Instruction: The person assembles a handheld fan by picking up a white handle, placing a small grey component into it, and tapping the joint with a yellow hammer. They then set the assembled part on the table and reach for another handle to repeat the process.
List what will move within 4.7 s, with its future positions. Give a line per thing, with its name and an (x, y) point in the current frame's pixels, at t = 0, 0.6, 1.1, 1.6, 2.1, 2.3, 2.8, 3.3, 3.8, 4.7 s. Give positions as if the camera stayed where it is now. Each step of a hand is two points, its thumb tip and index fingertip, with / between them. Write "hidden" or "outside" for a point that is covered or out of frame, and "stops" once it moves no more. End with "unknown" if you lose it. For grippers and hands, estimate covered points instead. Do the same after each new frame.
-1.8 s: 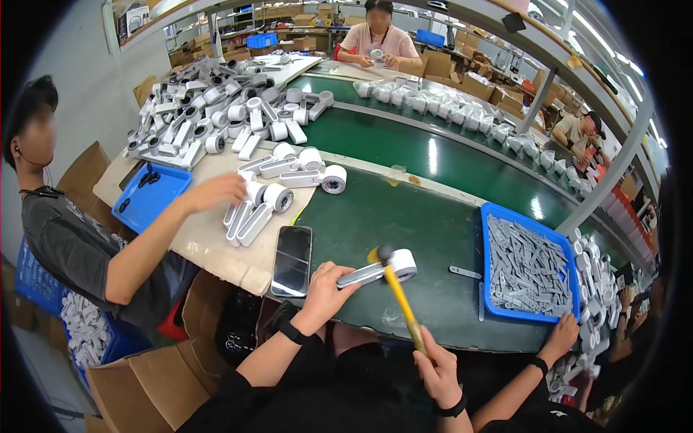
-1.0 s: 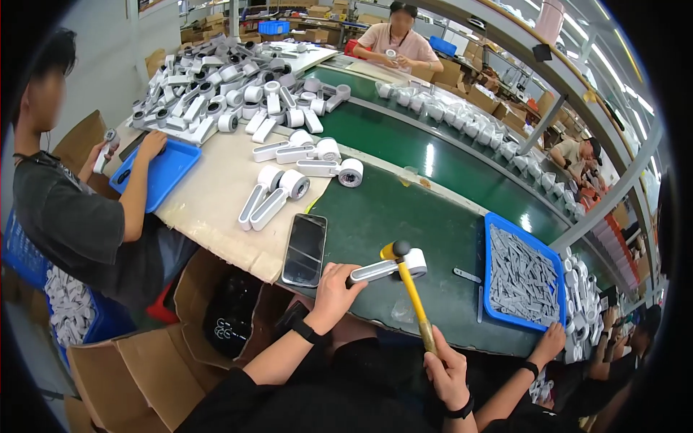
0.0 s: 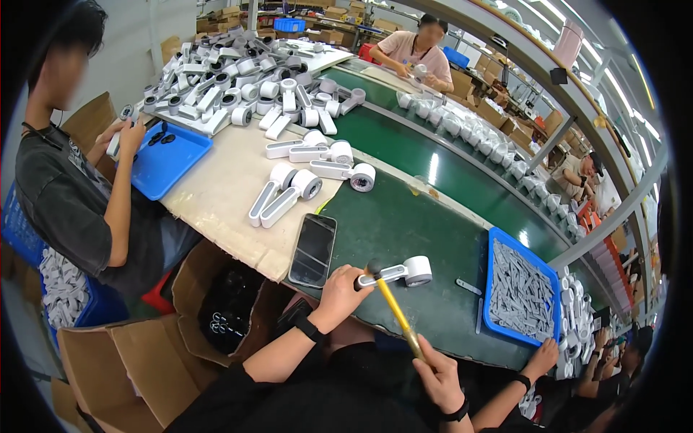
yellow hammer: (394, 306) (416, 305) (424, 298) (433, 301) (418, 305) (409, 309) (393, 319) (427, 306) (414, 310) (443, 299)
left hand: (370, 285)/(362, 277) (371, 288)/(366, 276) (369, 288)/(365, 276) (387, 290)/(386, 269) (377, 288)/(373, 276) (377, 289)/(373, 278) (379, 289)/(372, 279) (378, 289)/(374, 278) (378, 289)/(374, 278) (385, 270)/(389, 254)
right hand: (417, 362)/(422, 334) (421, 360)/(430, 337) (426, 357)/(434, 334) (433, 355)/(442, 331) (422, 365)/(431, 339) (421, 363)/(428, 338) (411, 370)/(417, 343) (430, 356)/(441, 331) (421, 359)/(431, 335) (434, 347)/(444, 326)

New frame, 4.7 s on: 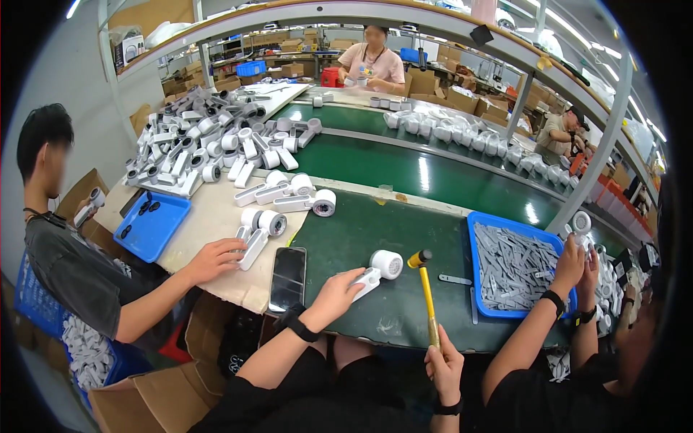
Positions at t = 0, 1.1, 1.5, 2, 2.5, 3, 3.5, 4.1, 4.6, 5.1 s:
yellow hammer: (429, 300) (424, 301) (428, 279) (423, 268) (419, 252) (449, 273) (456, 276) (461, 275) (454, 271) (451, 269)
white handheld fan: (372, 275) (265, 231) stops
left hand: (362, 285)/(364, 269) (315, 281)/(311, 257) (372, 311)/(369, 296) (376, 297)/(373, 295) (380, 296)/(378, 296) (367, 308)/(368, 301) (362, 317)/(364, 304) (364, 322)/(366, 308) (361, 315)/(362, 302) (359, 313)/(361, 301)
right hand: (430, 349)/(438, 326) (426, 340)/(429, 320) (434, 313)/(432, 296) (438, 305)/(438, 289) (440, 299)/(439, 288) (440, 310)/(450, 290) (432, 320)/(455, 298) (433, 318)/(458, 298) (430, 313)/(451, 292) (429, 311)/(448, 292)

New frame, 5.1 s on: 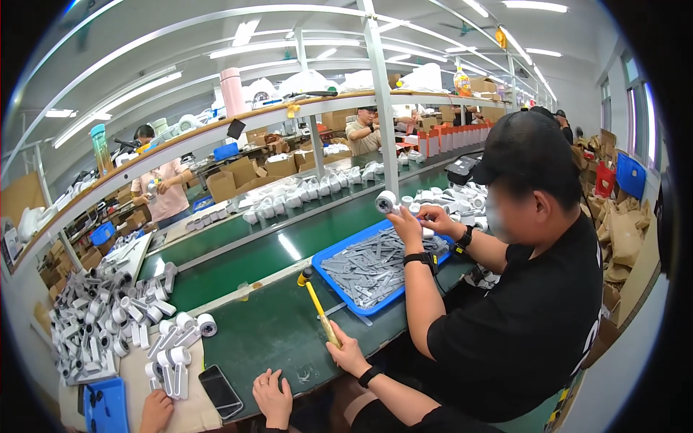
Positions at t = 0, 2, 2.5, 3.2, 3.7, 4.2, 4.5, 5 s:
yellow hammer: (317, 306) (317, 314) (318, 314) (313, 339) (359, 348) (339, 358) (317, 371) (319, 365)
white handheld fan: (391, 207) (391, 207) (391, 207) (391, 207) (307, 297) (288, 340) (293, 365) (295, 365)
left hand: (285, 382)/(278, 373) (285, 386)/(278, 376) (284, 386)/(278, 376) (296, 377)/(287, 367) (336, 319)/(330, 310) (288, 358)/(279, 350) (287, 381)/(277, 377) (289, 381)/(278, 379)
right hand: (328, 344)/(331, 322) (328, 349)/(330, 325) (328, 348)/(330, 325) (337, 381)/(332, 356) (377, 397)/(377, 371) (371, 395)/(364, 372) (361, 398)/(346, 377) (364, 399)/(349, 378)

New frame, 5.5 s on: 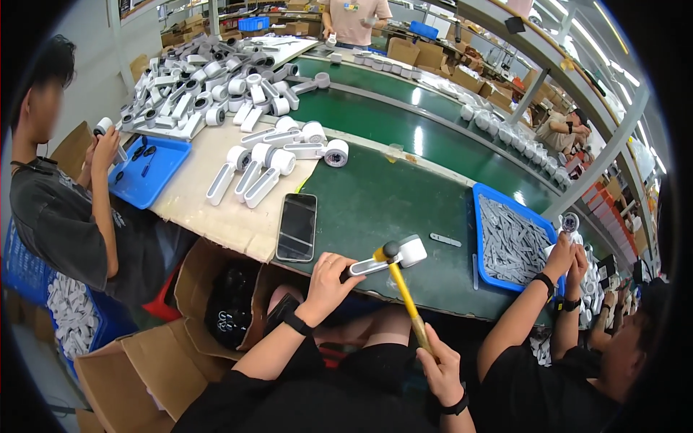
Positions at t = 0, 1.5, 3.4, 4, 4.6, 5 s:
yellow hammer: (405, 294) (400, 295) (404, 277) (380, 296) (412, 272) (413, 274)
white handheld fan: (387, 260) (386, 257) (379, 245) (378, 243) (382, 245) (384, 235)
left hand: (362, 276)/(355, 264) (359, 277)/(353, 266) (357, 266)/(351, 258) (356, 269)/(346, 261) (358, 267)/(351, 258) (364, 255)/(368, 233)
right hand: (420, 352)/(427, 324) (418, 352)/(425, 326) (417, 338)/(426, 310) (407, 348)/(409, 321) (421, 327)/(429, 301) (418, 330)/(429, 305)

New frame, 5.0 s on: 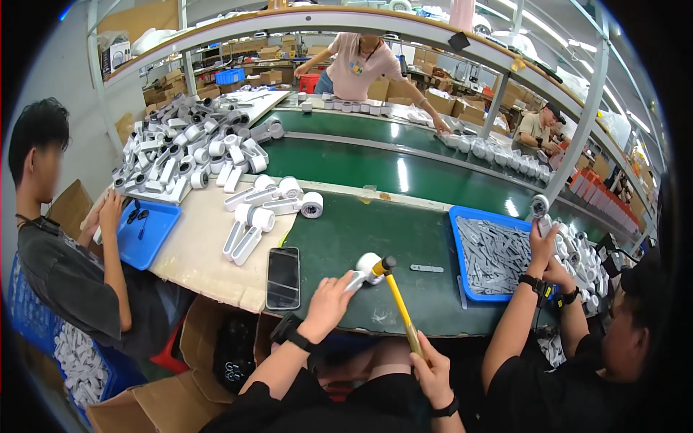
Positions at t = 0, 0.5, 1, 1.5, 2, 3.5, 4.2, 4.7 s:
yellow hammer: (400, 305) (397, 323) (399, 323) (404, 324) (396, 324) (412, 328) (424, 326) (409, 310)
white handheld fan: (362, 275) (244, 250) stops
white handheld fan: (541, 215) (541, 215) (541, 215) (541, 215) (541, 215) (541, 215) (406, 282) (377, 292)
left hand: (351, 295)/(352, 273) (233, 267)/(230, 249) (295, 278)/(296, 271) (354, 301)/(353, 300) (352, 302)/(351, 302) (414, 299)/(411, 272) (381, 308)/(377, 284) (362, 306)/(356, 295)
right hand: (412, 356)/(419, 331) (403, 374)/(414, 350) (401, 375)/(412, 352) (408, 373)/(420, 351) (401, 373)/(412, 350) (412, 383)/(426, 360) (427, 382)/(438, 357) (422, 368)/(430, 341)

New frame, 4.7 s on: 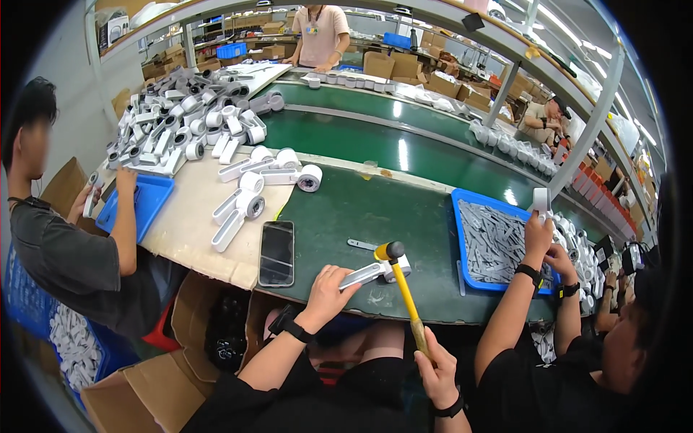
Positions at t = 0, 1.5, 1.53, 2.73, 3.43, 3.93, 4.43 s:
yellow hammer: (406, 292) (370, 313) (370, 309) (420, 297) (374, 306) (370, 314) (393, 297)
white handheld fan: (374, 272) (364, 276) (364, 275) (365, 274) (351, 273) (356, 272) (357, 271)
left hand: (357, 286)/(351, 274) (352, 291)/(337, 285) (352, 291)/(338, 284) (335, 276)/(349, 277) (339, 290)/(331, 281) stops
right hand: (416, 354)/(426, 326) (398, 362)/(399, 335) (399, 362)/(400, 336) (427, 358)/(435, 330) (400, 358)/(403, 332) (395, 364)/(397, 338) (409, 348)/(414, 324)

